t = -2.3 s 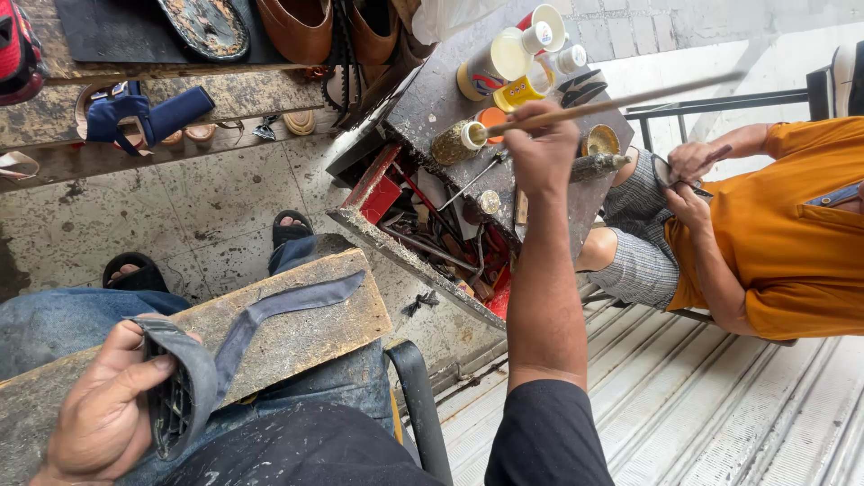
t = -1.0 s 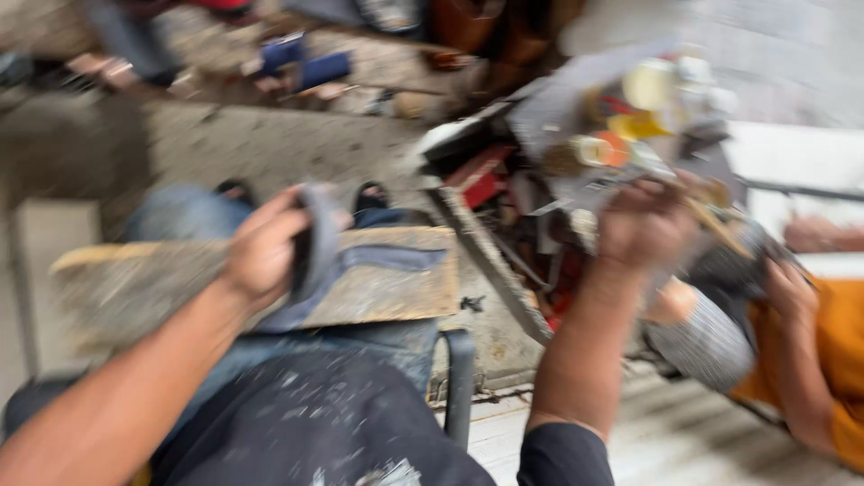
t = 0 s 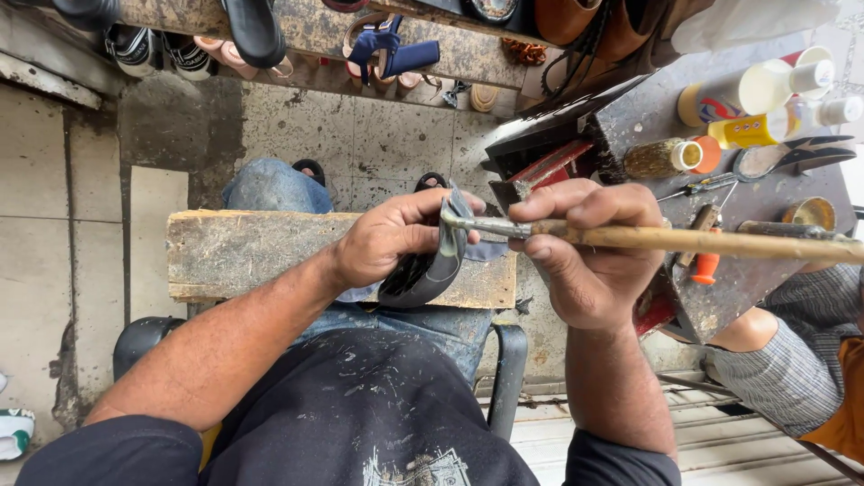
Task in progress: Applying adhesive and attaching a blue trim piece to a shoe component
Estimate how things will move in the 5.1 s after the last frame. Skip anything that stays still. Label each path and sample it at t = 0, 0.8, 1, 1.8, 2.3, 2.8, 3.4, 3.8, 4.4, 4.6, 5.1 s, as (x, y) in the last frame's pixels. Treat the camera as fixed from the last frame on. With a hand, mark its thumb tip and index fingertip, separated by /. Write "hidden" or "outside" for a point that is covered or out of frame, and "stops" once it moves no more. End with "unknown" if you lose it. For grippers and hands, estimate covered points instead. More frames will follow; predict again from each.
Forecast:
black ribbed shoe sole piece: (432, 259) (437, 261) (441, 270) (433, 243) (431, 212) (424, 207) (432, 230) (421, 188) (386, 212) (374, 227) (356, 230)
long wooden glue brush: (668, 239) (666, 278) (674, 269) (660, 264) (623, 383) (649, 269) (657, 231) (580, 385) outside outside outside
left hand: (452, 234)/(482, 208) (451, 237)/(481, 210) (457, 250)/(489, 218) (445, 215)/(470, 189) (434, 183)/(448, 162) (425, 179)/(437, 167) (436, 202)/(451, 178) (414, 165)/(425, 171) (378, 203)/(388, 183) (363, 221)/(373, 188) (343, 235)/(346, 200)
right hand: (533, 244)/(584, 222) (548, 270)/(598, 261) (548, 263)/(592, 252) (527, 285)/(571, 261) (444, 331)/(473, 348) (489, 270)/(516, 276) (526, 211)/(574, 199) (456, 314)/(469, 329) (817, 210)/(815, 202) (762, 165)/(756, 159) (772, 160)/(791, 155)

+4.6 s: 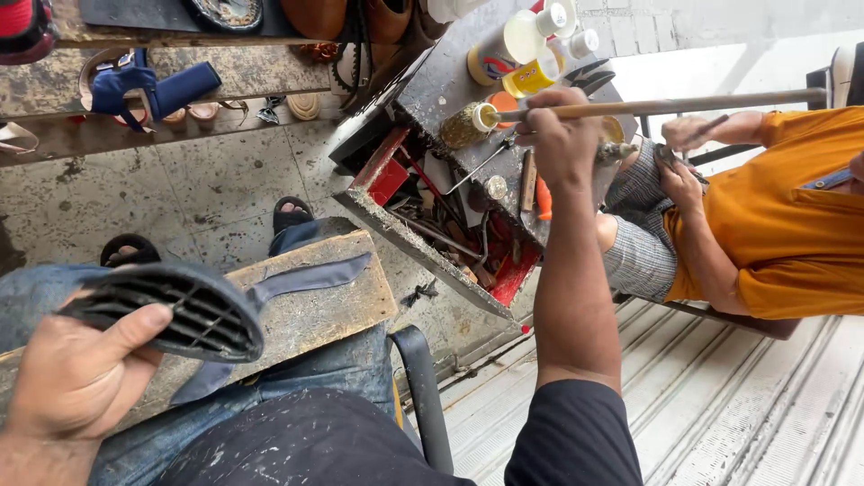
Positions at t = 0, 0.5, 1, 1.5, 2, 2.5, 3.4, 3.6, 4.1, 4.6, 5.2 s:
black ribbed shoe sole piece: (178, 311) (167, 318) (213, 261) (218, 272) (210, 251) (209, 257) (208, 258) (203, 248) (263, 284) (191, 341) (183, 318)
long wooden glue brush: (655, 105) (652, 103) (568, 202) (457, 276) (462, 345) (459, 325) (468, 373) (480, 300) (366, 136) (671, 167) (660, 99)
left hand: (159, 312)/(157, 268) (150, 331)/(139, 289) (188, 266)/(201, 235) (208, 274)/(209, 239) (199, 261)/(209, 225) (205, 268)/(214, 229) (199, 267)/(211, 232) (189, 260)/(198, 227) (199, 341)/(115, 236) (188, 335)/(140, 249) (181, 316)/(140, 235)
right hand: (537, 113)/(531, 109) (544, 105)/(555, 97) (592, 178)/(575, 185) (360, 321)/(369, 312) (298, 350)/(309, 355) (334, 329)/(348, 333) (314, 354)/(338, 364) (326, 318)/(341, 320) (302, 264)/(327, 231) (575, 135)/(559, 145) (533, 107)/(541, 100)

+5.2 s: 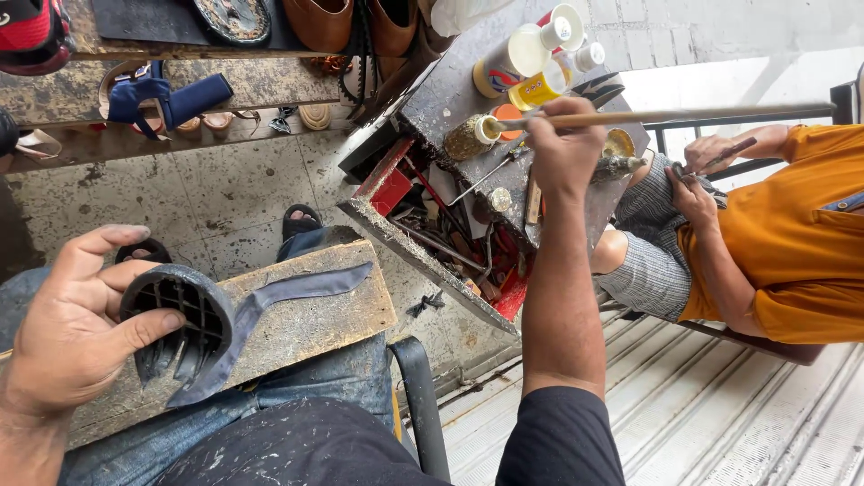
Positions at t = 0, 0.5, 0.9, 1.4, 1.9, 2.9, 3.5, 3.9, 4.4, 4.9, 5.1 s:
black ribbed shoe sole piece: (177, 324) (208, 311) (211, 333) (195, 320) (189, 283) (152, 297) (189, 264) (198, 259) (160, 245) (176, 288) (148, 276)
long wooden glue brush: (661, 115) (587, 218) (379, 373) (374, 464) (388, 473) (643, 112) (523, 259) (399, 397) (353, 466) (334, 385) (319, 478)
left hand: (175, 321)/(139, 241) (207, 304)/(207, 253) (207, 334)/(219, 231) (187, 320)/(195, 225) (185, 282)/(183, 215) (139, 289)/(134, 239) (173, 264)/(182, 205) (188, 256)/(187, 207) (137, 233)/(117, 190) (160, 278)/(154, 226) (134, 270)/(126, 220)
right hand: (532, 121)/(541, 115) (565, 163)/(546, 164) (314, 351)/(333, 333) (286, 391)/(295, 402) (267, 392)/(280, 398) (532, 120)/(539, 114) (528, 218)/(501, 215) (299, 351)/(306, 348) (244, 379)/(252, 389) (278, 312)/(309, 307) (258, 381)/(275, 394)

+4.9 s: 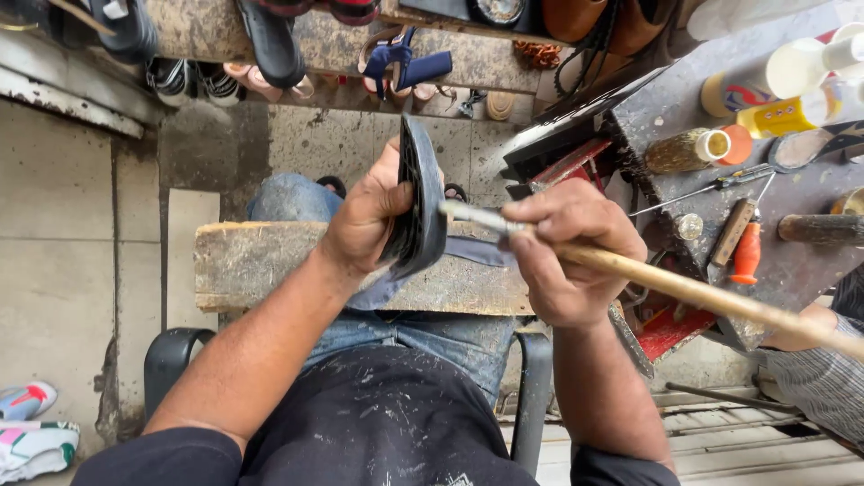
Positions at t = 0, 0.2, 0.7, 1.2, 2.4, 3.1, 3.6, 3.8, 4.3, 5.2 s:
black ribbed shoe sole piece: (419, 198) (402, 183) (423, 234) (408, 188) (297, 241) (288, 246) (291, 249) (303, 250) (315, 282) (398, 302)
long wooden glue brush: (655, 278) (571, 368) (652, 257) (515, 396) (752, 221) (735, 206) stops
blue trim strip: (456, 247) (456, 247) (456, 247) (456, 247) (456, 247) (456, 247) (456, 247) (428, 243) (407, 257) (425, 258)
left hand: (416, 185)/(419, 144) (400, 173)/(403, 135) (424, 216)/(430, 163) (401, 173)/(398, 134) (303, 232)/(288, 168) (288, 243)/(259, 191) (295, 243)/(263, 191) (304, 244)/(276, 192) (319, 277)/(303, 218) (391, 298)/(398, 245)
right hand: (514, 236)/(542, 241) (457, 295)/(471, 309) (513, 228)/(557, 231) (425, 326)/(435, 342) (710, 282)/(729, 261) (711, 243)/(721, 238) (646, 230)/(639, 221) (467, 243)/(470, 223) (453, 246)/(450, 247) (472, 254)/(473, 252)

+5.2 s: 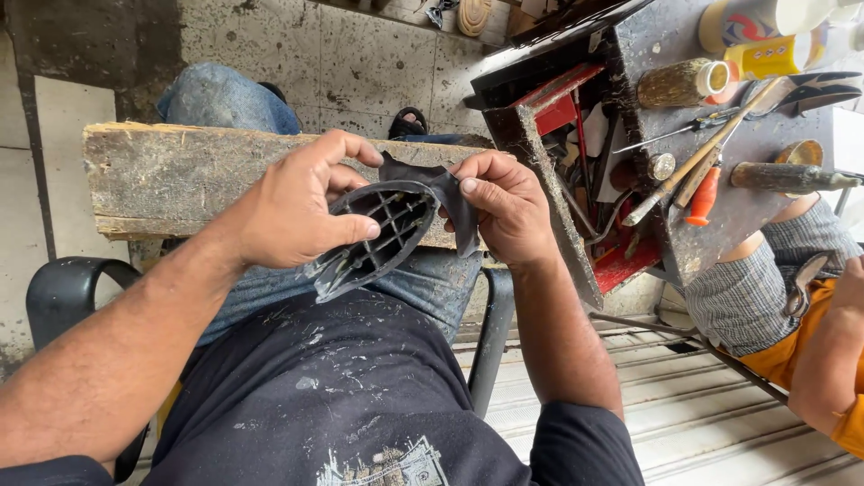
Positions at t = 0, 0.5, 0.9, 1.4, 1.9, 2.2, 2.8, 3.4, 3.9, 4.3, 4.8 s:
black ribbed shoe sole piece: (378, 236) (370, 245) (333, 250) (323, 214) (323, 205) stops
blue trim strip: (435, 180) (431, 188) (422, 192) (498, 191) (465, 206) (453, 208) (422, 164) (411, 157) (409, 156) (413, 165) (415, 167)
left hand: (370, 232)/(376, 168) (367, 234)/(372, 180) (334, 245)/(335, 187) (321, 211)/(322, 174) (380, 199)/(386, 168) (443, 220)/(447, 166) (391, 149)/(381, 108) (378, 134)/(373, 94) (368, 131)/(364, 96) (383, 155)/(388, 113) (386, 166)/(399, 97)
right hand: (463, 183)/(463, 182) (453, 181)/(446, 180) (453, 212)/(431, 186) (506, 205)/(508, 196) (477, 202)/(464, 197) (446, 213)/(442, 201) (433, 171)/(438, 135) (430, 164)/(416, 133) (429, 176)/(420, 137) (410, 189)/(411, 125) (403, 169)/(417, 138)

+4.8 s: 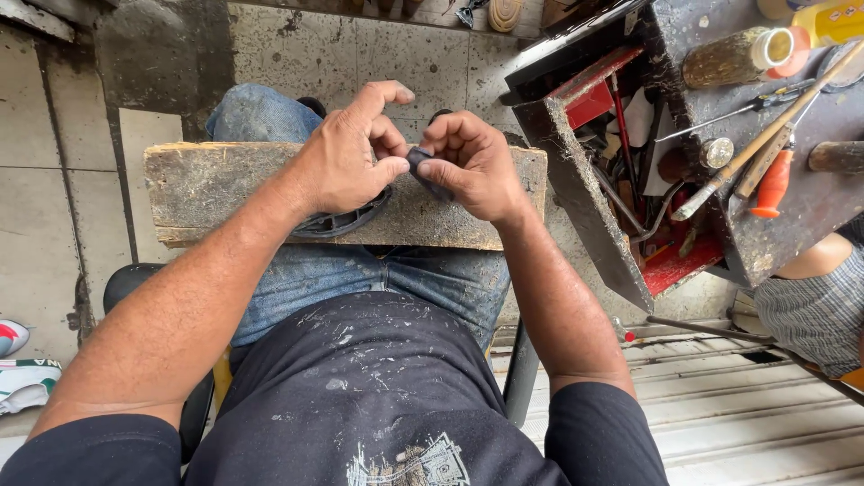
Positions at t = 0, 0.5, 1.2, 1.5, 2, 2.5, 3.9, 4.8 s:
black ribbed shoe sole piece: (337, 219) (348, 193) (357, 200) (381, 238) (391, 257) (393, 259) (409, 227) (412, 224)
blue trim strip: (425, 167) (458, 184) (462, 203) (470, 223) (475, 237) (477, 238) (470, 212) (450, 189)
left hand: (401, 168)/(410, 100) (353, 217)/(345, 139) (358, 247)/(358, 139) (372, 291)/(406, 159) (375, 312)/(418, 169) (379, 312)/(421, 172) (402, 278)/(416, 175) (436, 266)/(445, 165)
right hand: (419, 171)/(432, 139) (453, 185)/(465, 153) (455, 206)/(467, 170) (464, 226)/(477, 185) (464, 247)/(475, 204) (464, 247)/(474, 205) (473, 219)/(460, 211) (473, 225)/(457, 218)

